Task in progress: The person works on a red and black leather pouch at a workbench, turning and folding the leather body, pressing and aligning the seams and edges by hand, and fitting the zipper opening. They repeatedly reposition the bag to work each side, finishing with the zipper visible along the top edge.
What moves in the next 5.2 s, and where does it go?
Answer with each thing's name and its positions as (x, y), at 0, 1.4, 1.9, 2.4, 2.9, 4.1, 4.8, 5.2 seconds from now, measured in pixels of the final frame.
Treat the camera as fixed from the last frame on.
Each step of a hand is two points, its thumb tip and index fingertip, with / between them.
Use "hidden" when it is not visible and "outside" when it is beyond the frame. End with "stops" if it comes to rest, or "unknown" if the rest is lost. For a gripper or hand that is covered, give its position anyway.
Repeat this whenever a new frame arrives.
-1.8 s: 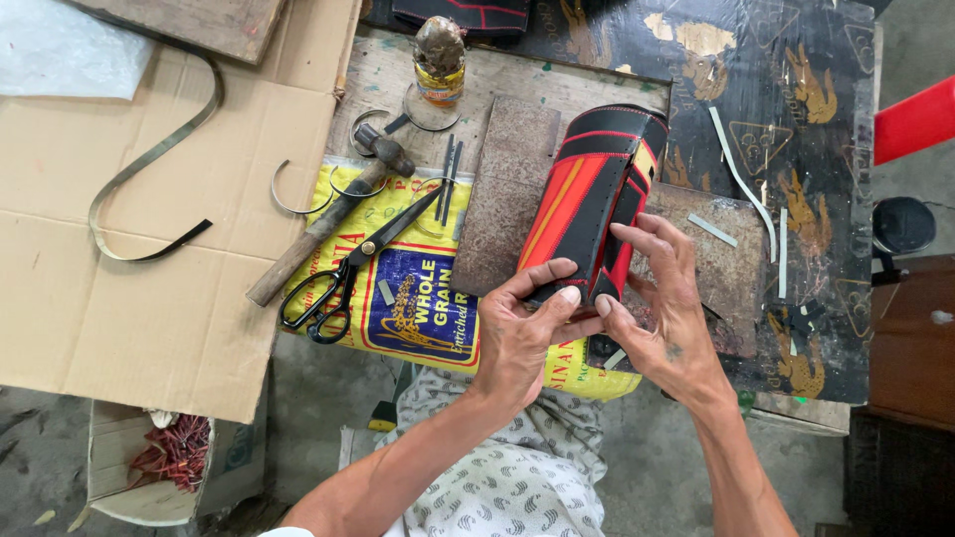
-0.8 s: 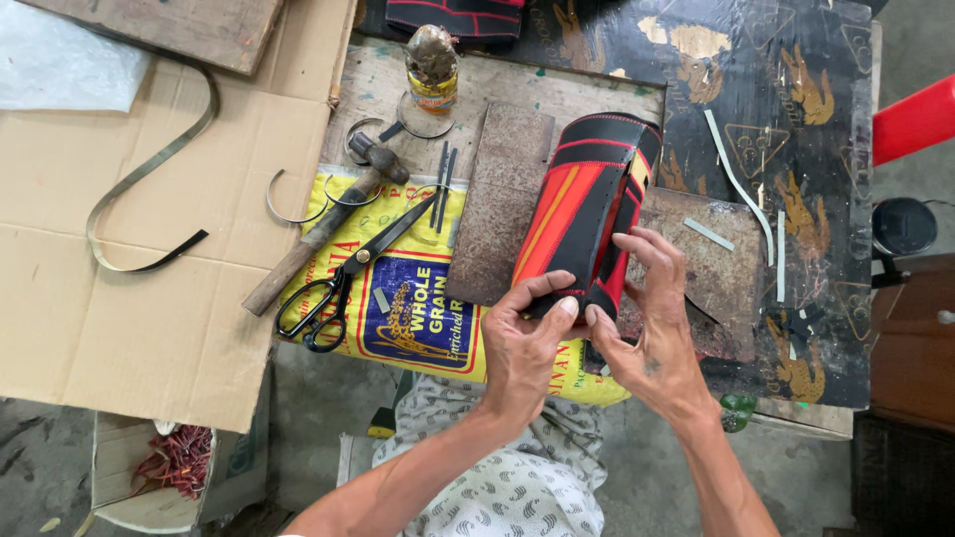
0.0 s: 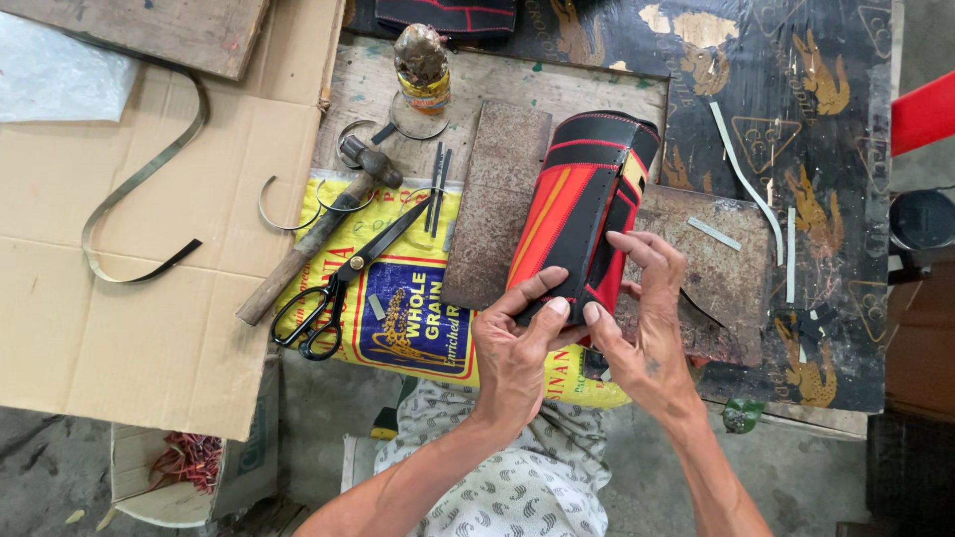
left hand: (561, 303)/(563, 274) (566, 295)/(560, 267) (579, 309)/(574, 266) (595, 229)/(611, 172) (585, 225)/(601, 172) (620, 219)/(607, 134) (626, 219)/(612, 134) (620, 210)/(623, 141)
right hand: (587, 310)/(616, 236) (599, 299)/(627, 242) (592, 298)/(635, 236) (599, 291)/(637, 219) (616, 266)/(632, 212) (620, 192)/(653, 161) (626, 190)/(661, 166) (632, 204)/(662, 163)

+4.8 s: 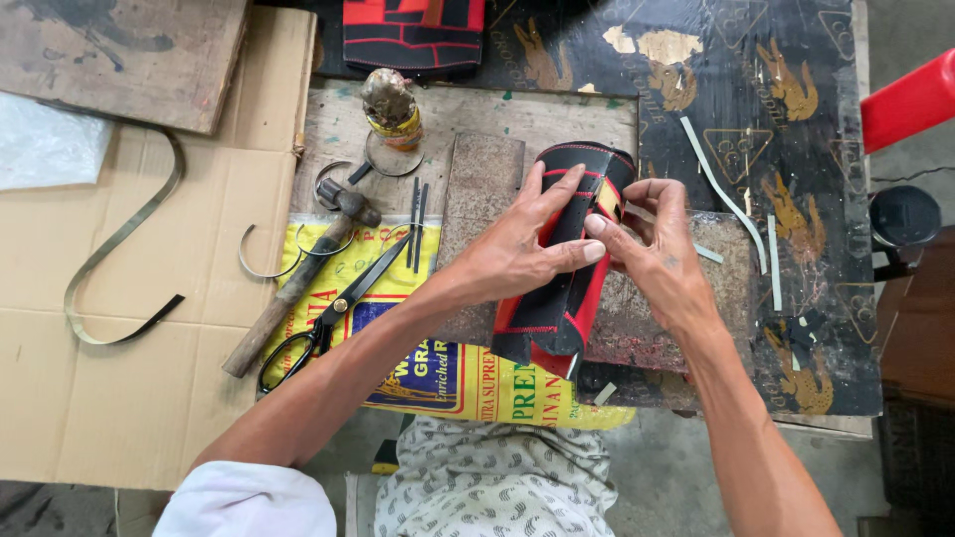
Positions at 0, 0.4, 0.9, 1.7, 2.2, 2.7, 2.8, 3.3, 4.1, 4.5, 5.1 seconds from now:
red and black leather pouch: (564, 254) (563, 253) (566, 255) (569, 255) (569, 256) (570, 257) (570, 258) (565, 258) (561, 263) (561, 264) (560, 279)
left hand: (596, 254)/(578, 167) (589, 247)/(590, 175) (567, 268)/(586, 186) (571, 258)/(582, 194) (574, 255)/(579, 199) (572, 255)/(578, 202) (573, 254)/(578, 200) (574, 230)/(572, 194) (577, 224)/(574, 185) (579, 220)/(573, 197) (577, 234)/(560, 203)
right hand: (596, 223)/(631, 194) (602, 238)/(631, 192) (586, 299)/(631, 197) (586, 294)/(632, 205) (592, 279)/(633, 206) (587, 269)/(648, 180) (590, 258)/(638, 161) (592, 254)/(629, 160) (595, 238)/(620, 165) (613, 227)/(603, 186) (612, 242)/(598, 196)

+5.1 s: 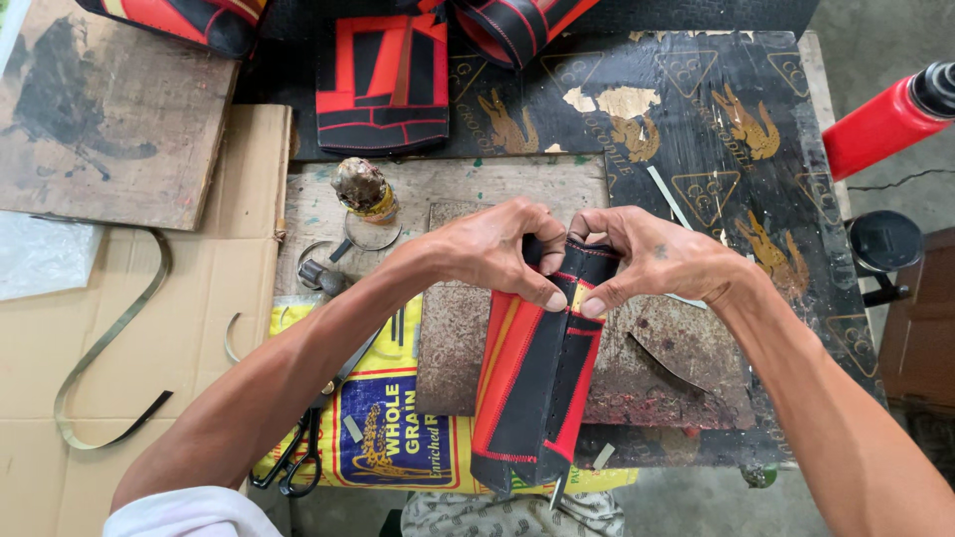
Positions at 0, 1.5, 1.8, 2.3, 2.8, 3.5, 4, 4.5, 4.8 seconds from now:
red and black leather pouch: (540, 355) (536, 377) (531, 376) (534, 377) (535, 386) (551, 379) (569, 374) (551, 366) (537, 367)
left hand: (552, 308)/(533, 276) (540, 330)/(524, 290) (536, 334)/(531, 290) (541, 338)/(543, 292) (549, 336)/(556, 290) (459, 504)/(485, 411) (444, 452)/(516, 384) (549, 354)/(581, 317) (566, 389)/(579, 327)
right hand: (587, 316)/(570, 267) (572, 323)/(552, 257) (569, 322)/(555, 256) (565, 321)/(564, 247) (564, 317)/(564, 249) (604, 352)/(620, 311) (638, 350)/(641, 322) (616, 370)/(601, 348) (596, 368)/(586, 354)

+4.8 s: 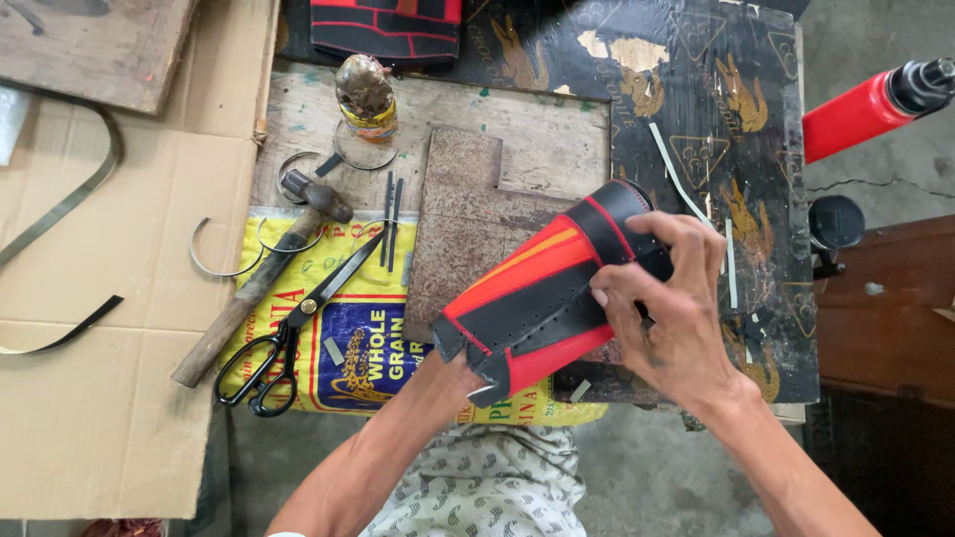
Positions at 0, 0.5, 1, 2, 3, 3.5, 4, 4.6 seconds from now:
red and black leather pouch: (549, 291) (518, 300) (494, 306) (497, 315) (476, 331) (628, 149) (520, 190) (510, 187)
left hand: (579, 311)/(592, 257) (527, 280)/(558, 251) (488, 281)/(528, 265) (467, 293)/(514, 274) (368, 402)/(411, 339) (472, 229)/(440, 173) (467, 275)/(458, 217) (300, 240)/(294, 225)
right hand: (606, 295)/(602, 279) (582, 299)/(574, 283) (554, 300)/(559, 290) (578, 282)/(605, 214) (555, 314)/(568, 234) (643, 278)/(641, 259) (510, 354)/(489, 330) (552, 276)/(552, 215)

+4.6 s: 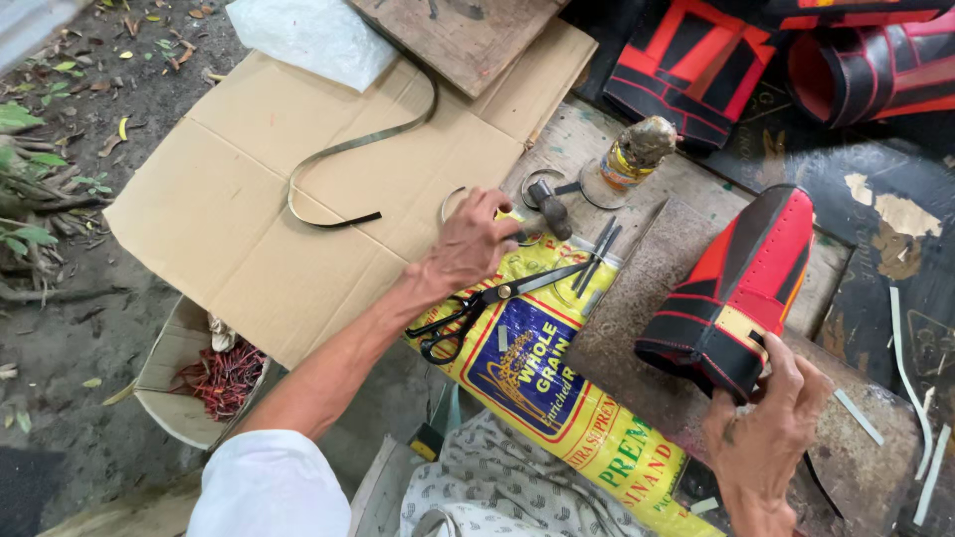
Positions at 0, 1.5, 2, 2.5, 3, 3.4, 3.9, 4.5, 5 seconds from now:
red and black leather pouch: (734, 291) (743, 330) (742, 327) (722, 328) (721, 324) (711, 314) stops
left hand: (514, 245)/(516, 231) (665, 434)/(684, 418) (697, 392)/(706, 357) (689, 388)/(704, 353) (682, 375)/(696, 346) (696, 362)/(709, 327) (696, 381)/(712, 315) (695, 384)/(717, 322) (702, 372)/(725, 334)
right hand: (733, 391)/(772, 336) (754, 441)/(813, 381) (749, 455)/(822, 395) (713, 463)/(771, 396) (725, 460)/(778, 397) (642, 463)/(663, 428) (672, 460)/(672, 414) (675, 461)/(680, 413) (645, 453)/(684, 398)

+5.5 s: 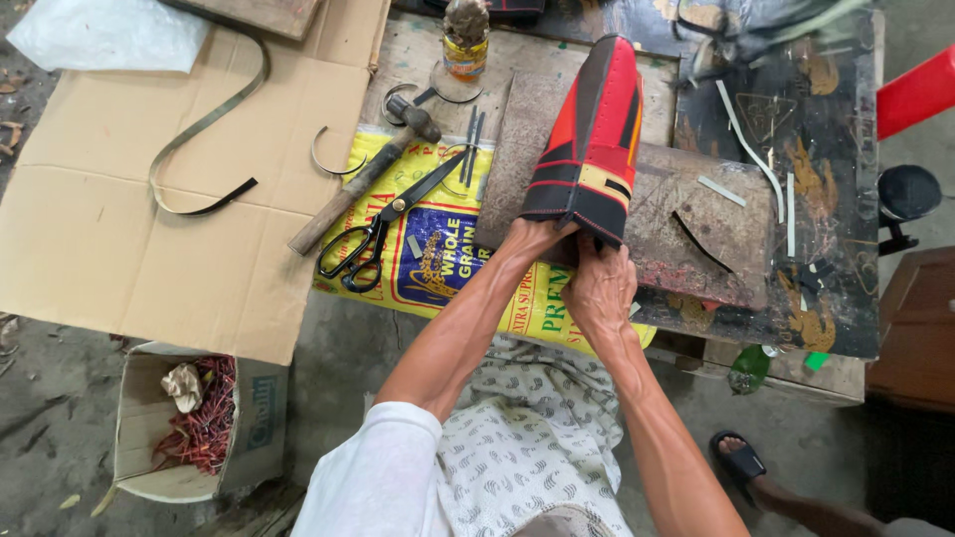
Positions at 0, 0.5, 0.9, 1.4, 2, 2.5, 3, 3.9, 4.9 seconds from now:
red and black leather pouch: (589, 145) (593, 143) (602, 160) (598, 145) (605, 149) stops
left hand: (611, 205)/(609, 158) (609, 208)/(613, 175) (664, 113)/(661, 35) (634, 76)/(615, 42) (656, 75)/(642, 40) (664, 76)/(646, 51) (662, 76)/(644, 51) (651, 77)/(630, 57) (657, 85)/(641, 60)
right hand: (578, 281)/(583, 227) (584, 279)/(585, 229) (592, 280)/(584, 224) (592, 283)/(579, 229) (578, 269)/(577, 220) (570, 264)/(581, 206) (561, 256)/(582, 193) (552, 236)/(572, 193) (549, 255)/(586, 211)

